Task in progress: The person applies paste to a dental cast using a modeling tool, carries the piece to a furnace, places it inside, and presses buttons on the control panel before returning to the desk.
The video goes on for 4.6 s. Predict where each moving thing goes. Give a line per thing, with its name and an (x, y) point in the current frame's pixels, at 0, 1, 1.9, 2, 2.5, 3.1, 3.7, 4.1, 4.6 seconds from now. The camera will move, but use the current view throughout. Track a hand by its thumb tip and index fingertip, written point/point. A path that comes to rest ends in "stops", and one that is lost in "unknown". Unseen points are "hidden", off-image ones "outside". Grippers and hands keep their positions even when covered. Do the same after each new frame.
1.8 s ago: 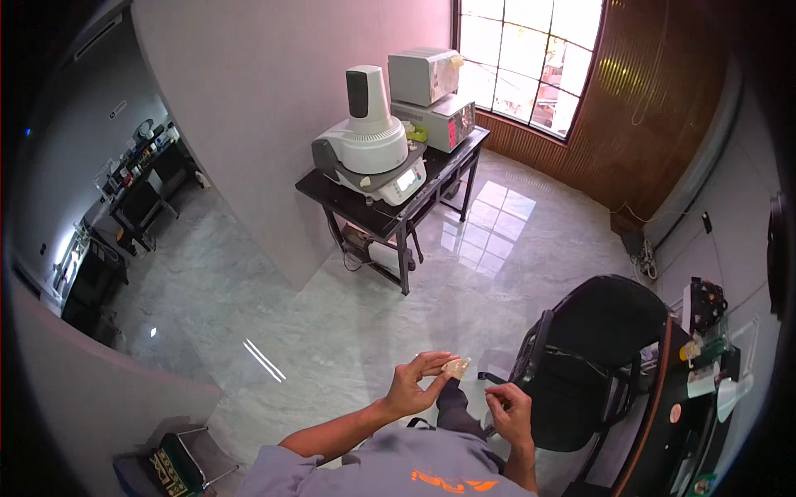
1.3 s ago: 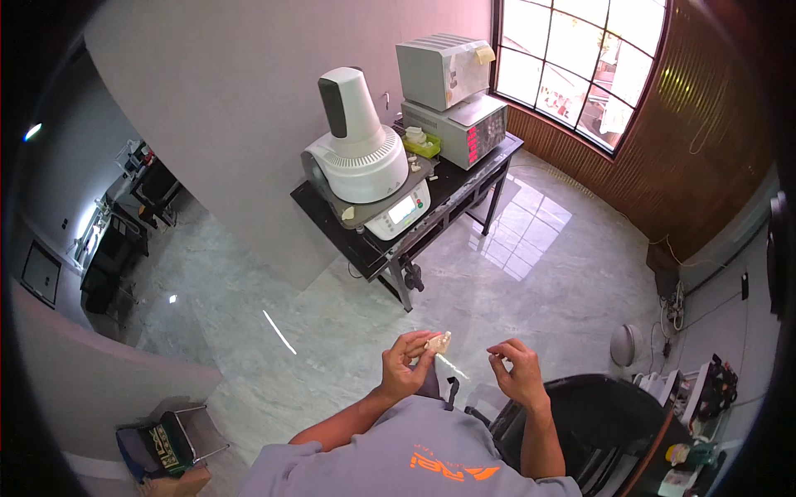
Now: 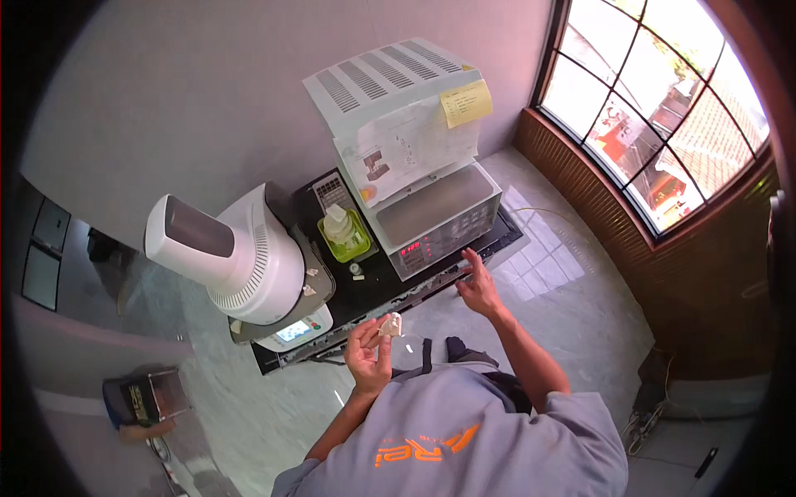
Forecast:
small beige firing tray with dental piece: (391, 326) (412, 325) (285, 401) (280, 404) (277, 401) stops
left hand: (385, 337)/(370, 320) (411, 339)/(398, 338) (290, 412)/(282, 417) (284, 414)/(276, 418) (280, 411)/(272, 415) stops
right hand: (456, 283)/(465, 248) (434, 313)/(422, 308) (331, 365)/(310, 354) (329, 365)/(309, 354) (322, 367)/(301, 353) (325, 368)/(303, 353) (323, 368)/(301, 353) stops

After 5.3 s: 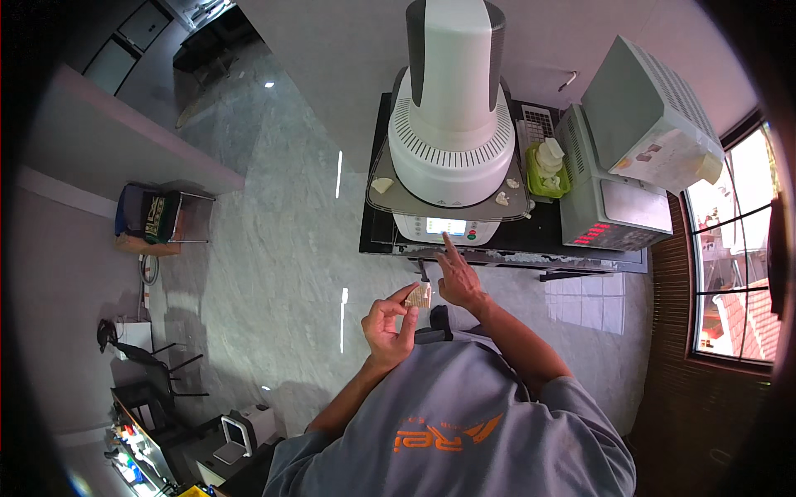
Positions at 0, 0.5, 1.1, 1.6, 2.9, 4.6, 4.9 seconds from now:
small beige firing tray with dental piece: (419, 296) (418, 298) (423, 298) (428, 294) (455, 285) (457, 292) (465, 289)
left hand: (412, 310)/(400, 308) (412, 311)/(400, 310) (417, 310)/(405, 309) (420, 309)/(409, 308) (446, 299)/(440, 279) (444, 310)/(439, 297) (448, 295)/(450, 289)
right hand: (442, 280)/(434, 254) (442, 277)/(432, 250) (461, 267)/(460, 249) (459, 274)/(453, 263) (461, 299)/(463, 276) (461, 299)/(463, 290) (473, 296)/(472, 285)

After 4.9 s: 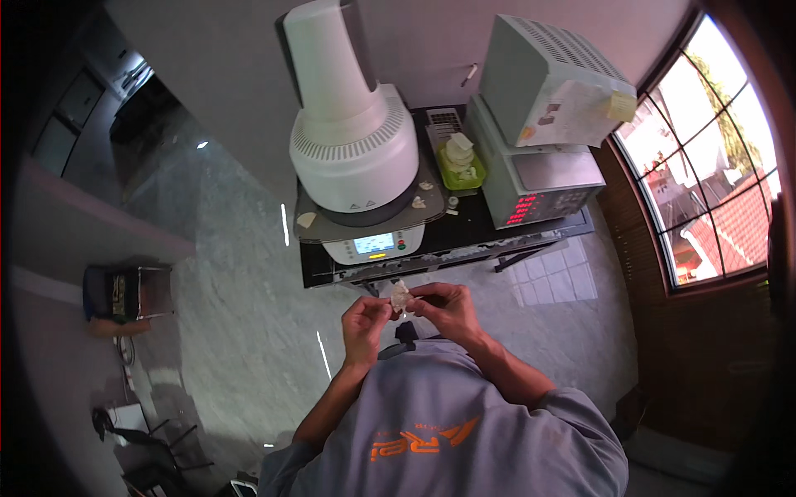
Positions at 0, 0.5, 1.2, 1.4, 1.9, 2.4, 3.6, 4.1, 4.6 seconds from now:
small beige firing tray with dental piece: (399, 297) (395, 303) (388, 290) (386, 287) (382, 285) (382, 256) hidden hidden hidden
left hand: (385, 307)/(386, 301) (391, 312)/(387, 286) (388, 300)/(380, 282) (387, 296)/(377, 280) (385, 293)/(375, 279) (361, 305)/(354, 291) (334, 319)/(332, 312) unknown
right hand: (408, 301)/(406, 292) (410, 304)/(404, 296) (402, 304)/(401, 295) (401, 300)/(400, 292) (400, 296)/(397, 289) (398, 266)/(395, 261) (374, 185)/(374, 180) stops

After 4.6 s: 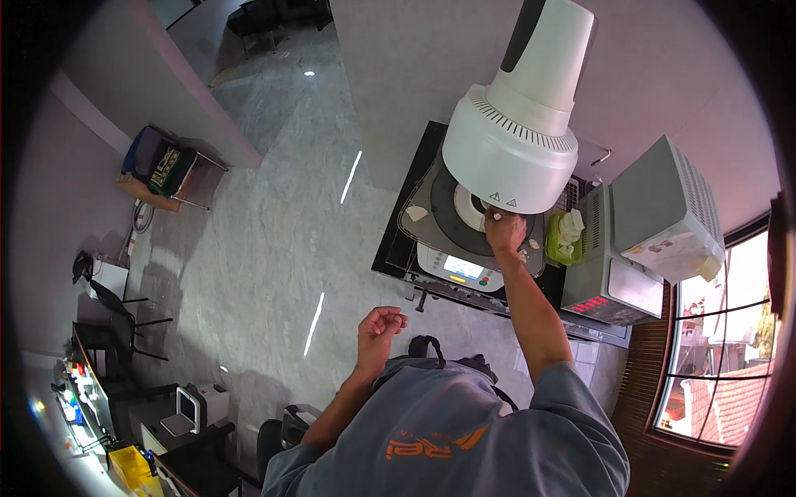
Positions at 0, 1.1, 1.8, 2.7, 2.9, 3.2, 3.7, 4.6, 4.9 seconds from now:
left hand: (396, 318)/(397, 310) (420, 324)/(421, 319) (423, 332)/(425, 326) (427, 335)/(429, 329) (427, 335)/(429, 328) (428, 334)/(430, 327) (427, 334)/(429, 327) (415, 355)/(429, 349) (377, 359)/(387, 357)
right hand: (488, 209)/(492, 207) (465, 314)/(469, 299) (477, 326)/(480, 316) (478, 327)/(478, 321) (478, 327)/(478, 320) (479, 327)/(479, 321) (478, 324)/(480, 317) (461, 350)/(459, 342) (429, 348)/(427, 344)

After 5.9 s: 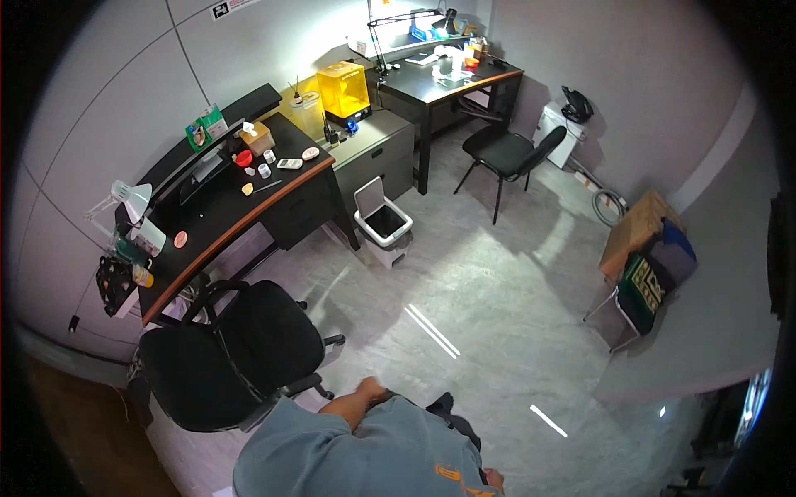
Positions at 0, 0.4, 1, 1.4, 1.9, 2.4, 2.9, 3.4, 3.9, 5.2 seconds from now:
left hand: (379, 392)/(376, 391) (394, 360)/(392, 365) (438, 219)/(436, 223) (441, 235)/(443, 241) (435, 165)/(436, 167) (441, 98)/(439, 99) (423, 98)/(422, 98) (419, 105)/(412, 105) (433, 101)/(420, 98) (461, 178)/(462, 188)
right hand: (483, 471)/(485, 474) (550, 331)/(550, 333) (548, 308)/(549, 309) (542, 214)/(542, 214) (489, 143)/(487, 145) (492, 111)/(490, 110) (477, 59)/(476, 59) (491, 79)/(489, 78) (493, 81)/(492, 80) (498, 135)/(498, 135)

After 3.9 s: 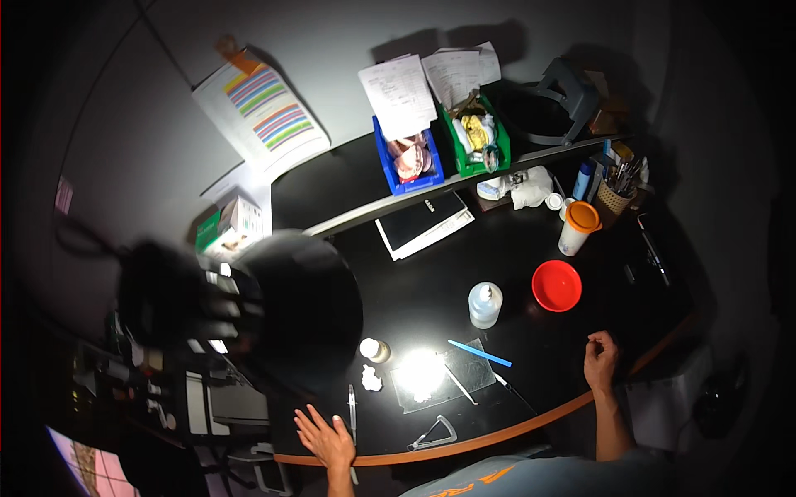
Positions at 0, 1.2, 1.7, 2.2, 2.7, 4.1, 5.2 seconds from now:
left hand: (334, 417)/(305, 405) (398, 475)/(397, 480) (412, 463)/(404, 461) (372, 410)/(365, 405) (397, 424)/(388, 417) (462, 413)/(458, 404) (384, 435)/(383, 433)
right hand: (591, 342)/(590, 340) (553, 401)/(555, 397) (534, 428)/(536, 428) (504, 405)/(505, 406) (521, 385)/(521, 382) (469, 408)/(468, 399) (516, 445)/(511, 437)

